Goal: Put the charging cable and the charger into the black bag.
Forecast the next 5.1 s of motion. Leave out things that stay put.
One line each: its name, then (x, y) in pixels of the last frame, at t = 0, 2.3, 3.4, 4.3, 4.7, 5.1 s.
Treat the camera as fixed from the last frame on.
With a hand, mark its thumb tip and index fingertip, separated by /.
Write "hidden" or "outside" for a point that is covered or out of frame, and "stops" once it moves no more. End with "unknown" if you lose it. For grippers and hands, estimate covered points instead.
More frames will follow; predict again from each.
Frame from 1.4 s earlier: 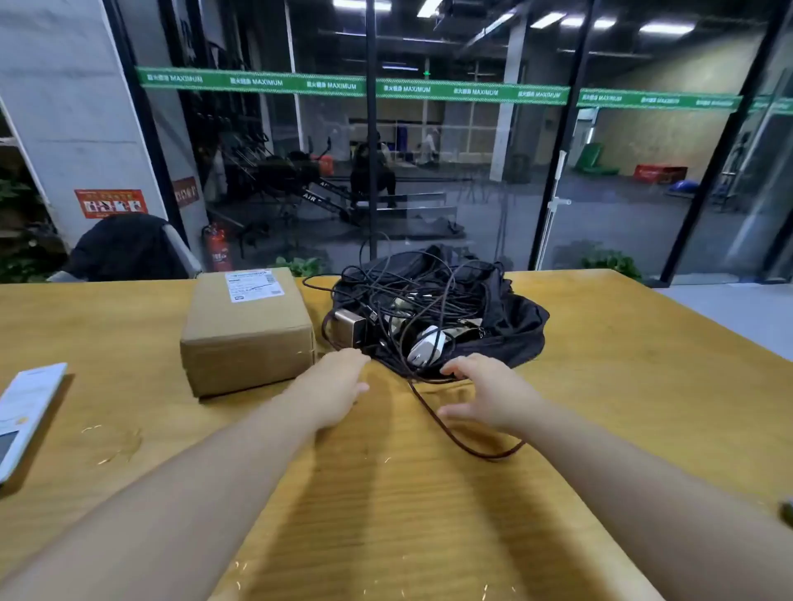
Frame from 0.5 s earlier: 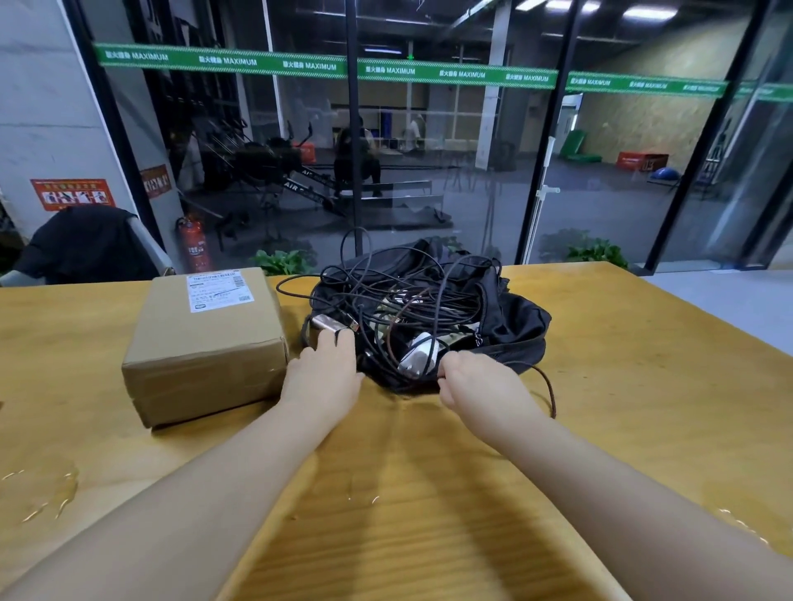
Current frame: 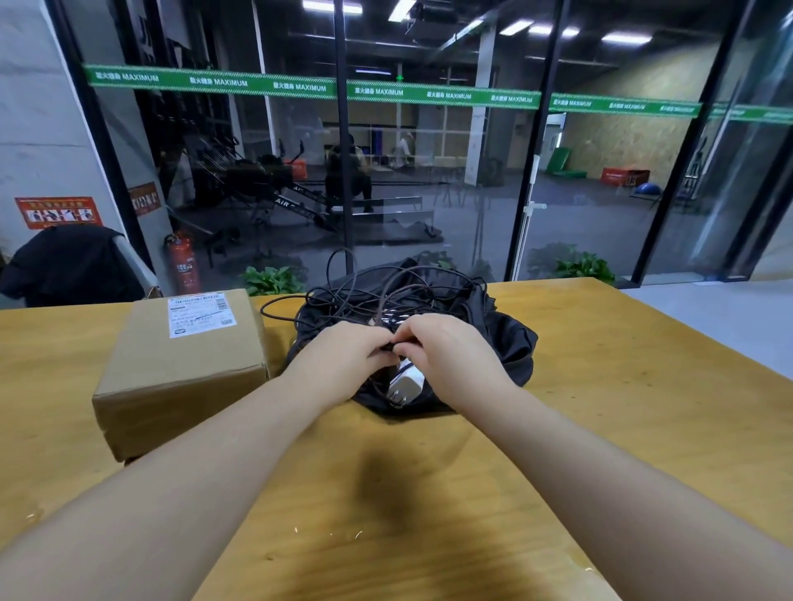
black duffel bag: (434, 332) (434, 332) (434, 332) (453, 346) (459, 337) (461, 341)
tangled bundle of dark charging cables: (384, 316) (398, 320) (423, 327) (417, 310) (398, 309) (398, 313)
silver metallic charger block: hidden (318, 358) (399, 293) (447, 337) (442, 336) (436, 336)
left hand: (399, 351)/(395, 356) (428, 375)/(427, 368) (414, 318)/(394, 268) (473, 350)/(439, 354) (464, 346)/(441, 330) (457, 347)/(438, 331)
right hand: (394, 337)/(392, 335) (435, 300)/(423, 281) (453, 333)/(448, 324) (516, 303)/(533, 317) (503, 244)/(511, 289) (502, 259)/(531, 291)

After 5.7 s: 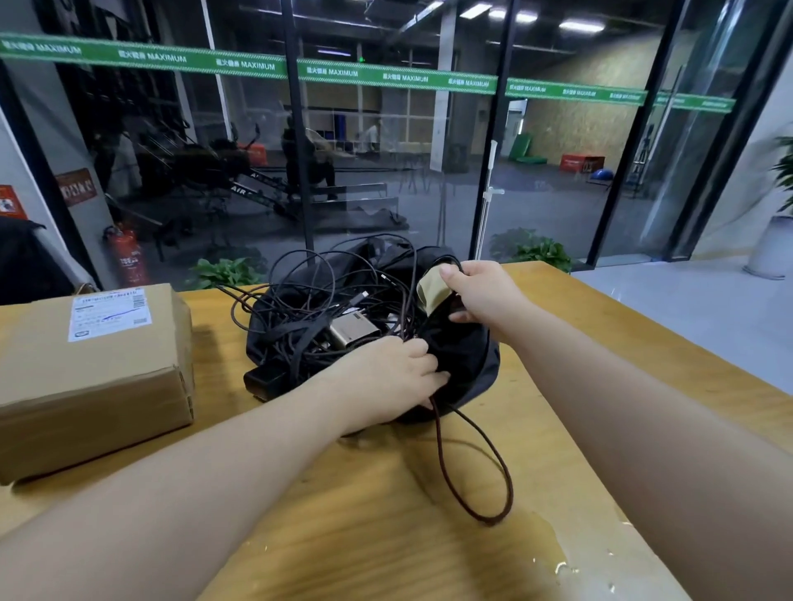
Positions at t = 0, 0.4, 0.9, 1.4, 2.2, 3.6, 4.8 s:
black duffel bag: (390, 337) (397, 345) (398, 343) (399, 344) (377, 349) (377, 349) (383, 352)
tangled bundle of dark charging cables: (341, 312) (355, 317) (357, 314) (350, 320) (319, 316) (332, 300) (341, 307)
left hand: (417, 403)/(432, 383) (364, 315)/(385, 302) (355, 279)/(378, 249) (343, 265)/(370, 256) (288, 332)/(285, 349) (350, 337)/(326, 299) (312, 346)/(305, 351)
right hand: (443, 262)/(445, 282) (457, 276)/(450, 290) (461, 276)/(451, 293) (462, 289)/(456, 249) (309, 370)/(298, 288) (359, 331)/(342, 302) (351, 343)/(356, 315)

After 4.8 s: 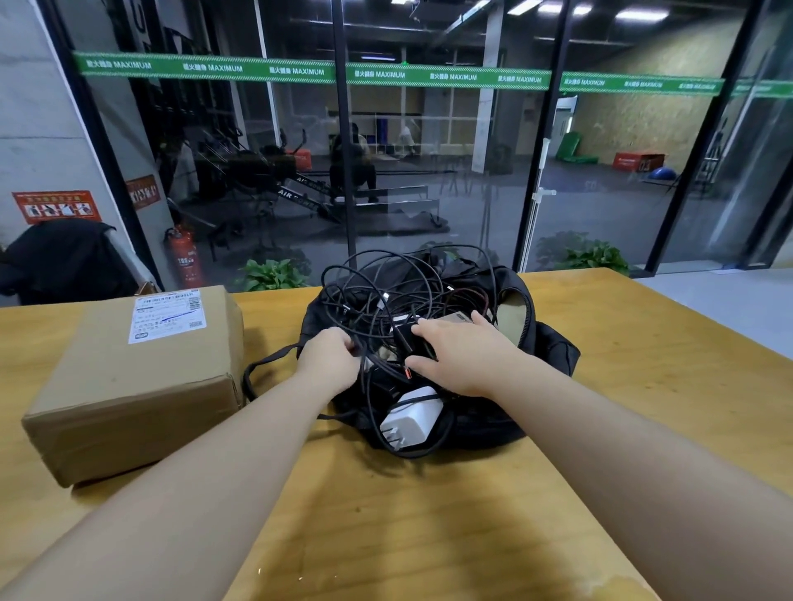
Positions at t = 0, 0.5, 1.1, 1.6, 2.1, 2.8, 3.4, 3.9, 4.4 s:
black duffel bag: (440, 366) (442, 365) (416, 365) (398, 365) (408, 369) (433, 364) (440, 369) (439, 368) (443, 360)
tangled bundle of dark charging cables: (396, 316) (411, 302) (406, 301) (403, 316) (406, 320) (416, 291) (416, 302) stops
left hand: (363, 355)/(356, 361) (346, 291)/(356, 295) (372, 298)/(364, 303) (349, 283)/(341, 287) (346, 304)/(333, 314) (350, 209)/(357, 217) (372, 254)/(374, 257) (342, 234)/(331, 253) (340, 191)/(342, 201)
right hand: (408, 355)/(411, 324) (389, 374)/(422, 334) (423, 271)/(420, 266) (344, 274)/(355, 247) (391, 299)/(387, 267) (395, 352)/(354, 344) (475, 311)/(492, 318) (503, 259)/(508, 271) (493, 205)/(496, 220)

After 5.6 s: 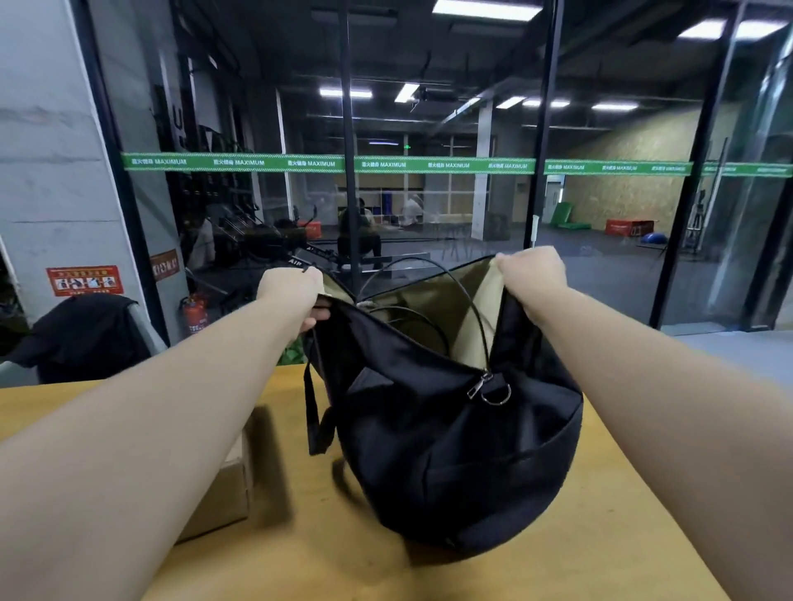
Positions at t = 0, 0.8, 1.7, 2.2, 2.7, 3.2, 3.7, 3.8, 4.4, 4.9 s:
black duffel bag: (446, 415) (422, 434) (423, 443) (437, 437) (438, 435) (446, 436) (463, 420) (464, 419) (441, 414) (438, 417)
left hand: (309, 272)/(318, 279) (337, 306)/(333, 325) (384, 352)/(392, 365) (453, 458)/(466, 418) (455, 431)/(446, 405) (476, 367)/(470, 378) (421, 301)/(413, 319) (407, 291)/(401, 309) (285, 327)/(285, 338) (359, 368)/(313, 335)
right hand: (503, 256)/(497, 275) (401, 328)/(430, 257) (402, 401)/(400, 392) (460, 424)/(481, 411) (473, 408)/(481, 425) (497, 371)/(499, 385) (524, 363)/(541, 359) (539, 356)/(553, 355) (586, 354)/(596, 355) (519, 375)/(535, 338)

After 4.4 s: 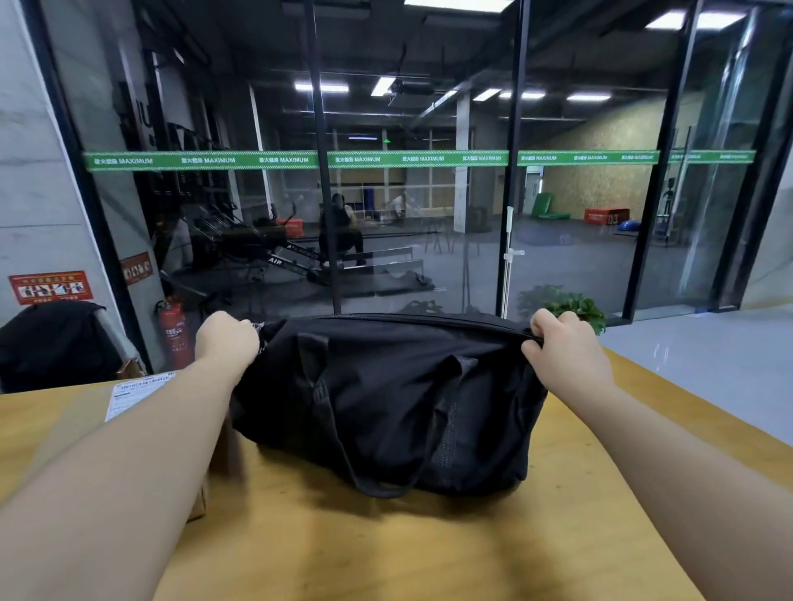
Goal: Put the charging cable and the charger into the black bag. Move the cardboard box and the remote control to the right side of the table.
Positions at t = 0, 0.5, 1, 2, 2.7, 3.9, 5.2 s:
black duffel bag: (390, 403) (387, 406) (426, 382) (475, 396) (537, 355) (518, 352) (518, 352)
cardboard box with label: (118, 427) (118, 427) (118, 427) (118, 427) (118, 427) (118, 427) (140, 444)
left hand: (240, 324)/(242, 336) (317, 362)/(271, 332) (351, 317)/(341, 329) (391, 409)/(361, 367) (488, 419)/(489, 375) (314, 423)/(302, 374) (91, 422)/(50, 440)
right hand: (534, 338)/(543, 338) (471, 362)/(487, 325) (516, 329)/(507, 341) (451, 461)/(429, 411) (560, 389)/(530, 370) (382, 404)/(377, 371) (222, 418)/(266, 423)

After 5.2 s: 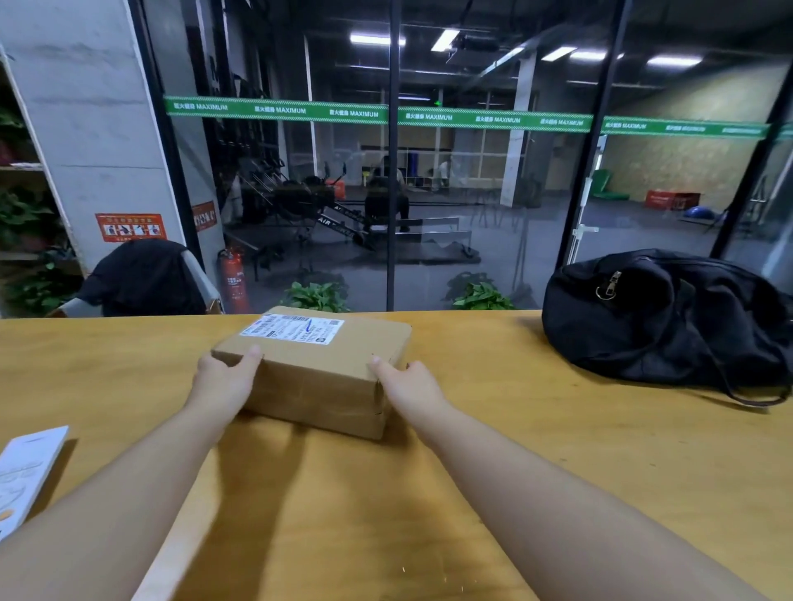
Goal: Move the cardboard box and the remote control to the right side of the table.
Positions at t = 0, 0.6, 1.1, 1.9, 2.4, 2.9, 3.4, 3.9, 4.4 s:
cardboard box with label: (316, 368) (435, 350) (502, 332) (513, 336) stops
white remote control: (25, 477) (25, 477) (25, 477) (25, 477) outside (33, 464) (418, 351) (551, 304) (534, 304)
left hand: (254, 345)/(212, 357) (401, 344)/(347, 333) (490, 350)/(434, 322) (319, 406)/(304, 364) (5, 546)/outside (43, 515)/outside (384, 389)/(377, 332) (499, 321)/(504, 311) (497, 329)/(492, 298)
right hand: (376, 355)/(402, 366) (499, 334)/(518, 326) (564, 348)/(573, 316) (373, 391)/(377, 365) (200, 452)/(214, 414) (219, 448)/(229, 419) (422, 351)/(420, 348) (543, 311)/(545, 306) (556, 331)/(549, 321)

